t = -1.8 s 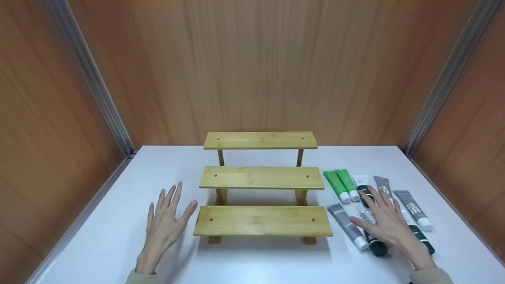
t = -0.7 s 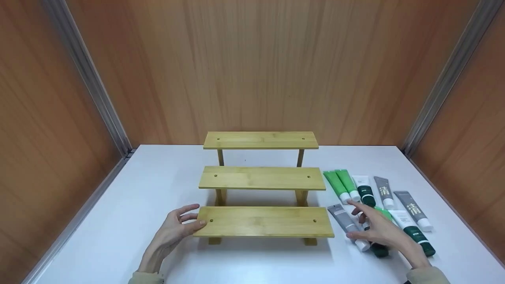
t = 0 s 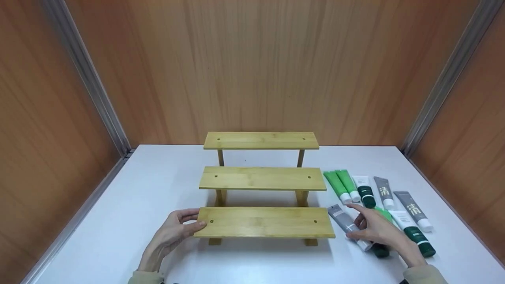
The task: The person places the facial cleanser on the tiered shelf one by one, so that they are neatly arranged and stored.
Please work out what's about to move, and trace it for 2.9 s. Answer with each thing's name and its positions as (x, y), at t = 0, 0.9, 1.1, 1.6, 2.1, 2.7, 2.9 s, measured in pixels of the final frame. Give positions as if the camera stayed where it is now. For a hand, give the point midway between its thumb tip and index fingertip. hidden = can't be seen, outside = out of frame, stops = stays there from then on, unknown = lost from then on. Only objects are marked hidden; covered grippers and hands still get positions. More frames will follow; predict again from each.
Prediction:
gray cleanser tube with white cap: (349, 226) (347, 220) (346, 217) (348, 205) (346, 185) (327, 155) (315, 146)
right hand: (342, 220) (346, 223) (346, 221) (348, 210) (343, 190) (321, 158) (309, 150)

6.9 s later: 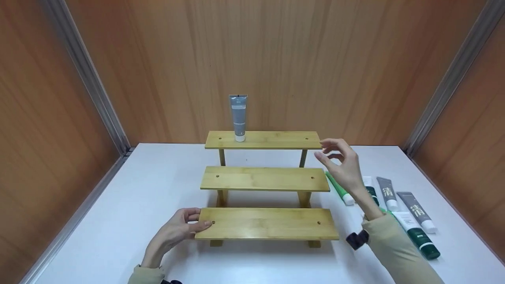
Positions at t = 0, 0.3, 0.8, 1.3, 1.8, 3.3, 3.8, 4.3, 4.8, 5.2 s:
green cleanser tube with white cap: (339, 189) (339, 189) (339, 189) (339, 189) (340, 188) (344, 197) (343, 197) (343, 197) (342, 195) (340, 189)

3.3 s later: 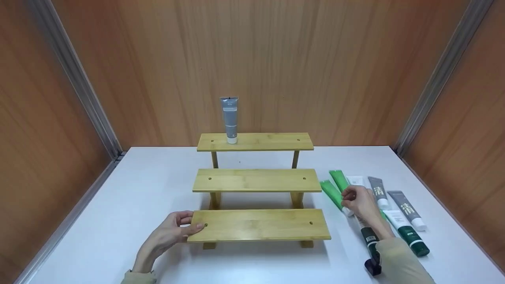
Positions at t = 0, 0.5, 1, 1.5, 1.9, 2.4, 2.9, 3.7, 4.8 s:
green cleanser tube with white cap: (336, 197) (335, 197) (335, 197) (334, 195) (332, 189) (330, 179) (333, 169) (326, 149) (294, 128)
right hand: (339, 200) (336, 200) (336, 201) (335, 200) (333, 196) (332, 189) (331, 179) (320, 159) (289, 140)

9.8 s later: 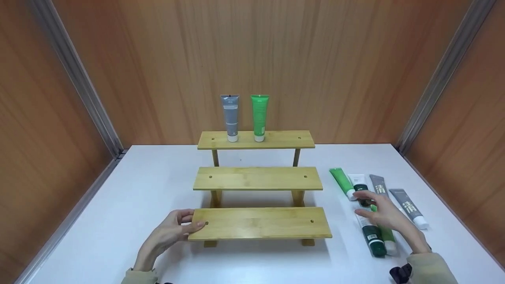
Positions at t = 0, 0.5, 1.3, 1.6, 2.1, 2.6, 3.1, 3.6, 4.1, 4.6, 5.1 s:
green cleanser tube with white cap: (344, 183) (344, 183) (343, 188) (341, 192) (338, 196) (338, 196) (338, 195) (337, 195) (335, 190) (334, 184) (334, 178)
right hand: (349, 203) (342, 198) (343, 201) (344, 205) (342, 206) (343, 199) (338, 198) (337, 199) (335, 195) (335, 191) (331, 187)

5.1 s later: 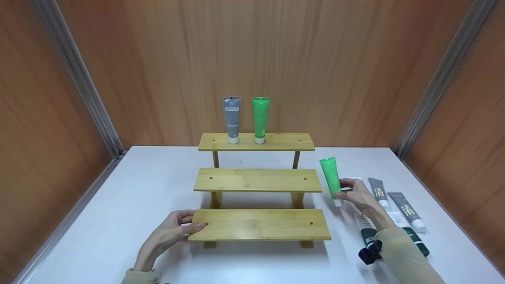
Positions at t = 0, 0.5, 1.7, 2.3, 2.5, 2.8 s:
green cleanser tube with white cap: (333, 181) (332, 171) (317, 143) (307, 130) (304, 127) (299, 125)
right hand: (331, 190) (326, 179) (310, 152) (300, 139) (298, 136) (295, 134)

